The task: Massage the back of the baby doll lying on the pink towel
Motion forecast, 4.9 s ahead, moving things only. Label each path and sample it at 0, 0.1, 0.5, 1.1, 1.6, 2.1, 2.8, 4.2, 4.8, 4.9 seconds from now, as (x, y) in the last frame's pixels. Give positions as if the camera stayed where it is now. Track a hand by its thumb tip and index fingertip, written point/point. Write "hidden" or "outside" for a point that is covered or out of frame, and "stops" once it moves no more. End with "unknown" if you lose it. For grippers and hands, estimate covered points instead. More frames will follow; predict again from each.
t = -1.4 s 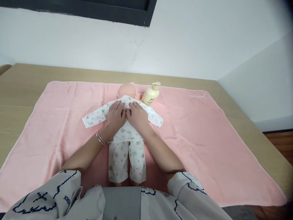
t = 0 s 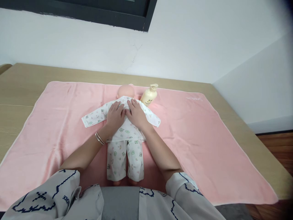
left hand: (124, 110)/(124, 105) (123, 110)/(124, 108) (123, 110)/(123, 103) (123, 111)/(124, 102) (122, 111)/(123, 103) (122, 111)/(122, 102) (123, 111)/(124, 104) (123, 111)/(123, 105) (119, 111)/(119, 102) (119, 110)/(118, 102)

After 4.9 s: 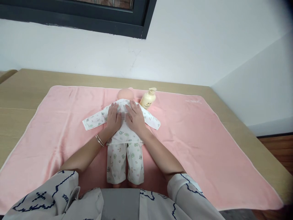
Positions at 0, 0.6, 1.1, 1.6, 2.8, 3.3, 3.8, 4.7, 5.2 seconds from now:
left hand: (119, 114)/(118, 105) (123, 114)/(122, 107) (133, 83)/(141, 85) (128, 90)/(137, 90) (123, 129)/(142, 119) unknown
right hand: (127, 114)/(124, 106) (135, 109)/(130, 102) (150, 102)/(150, 88) (148, 102)/(147, 89) (124, 142)/(130, 115) (118, 167)/(119, 133) (112, 146)/(110, 122) (123, 116)/(120, 109) (124, 114)/(121, 107)

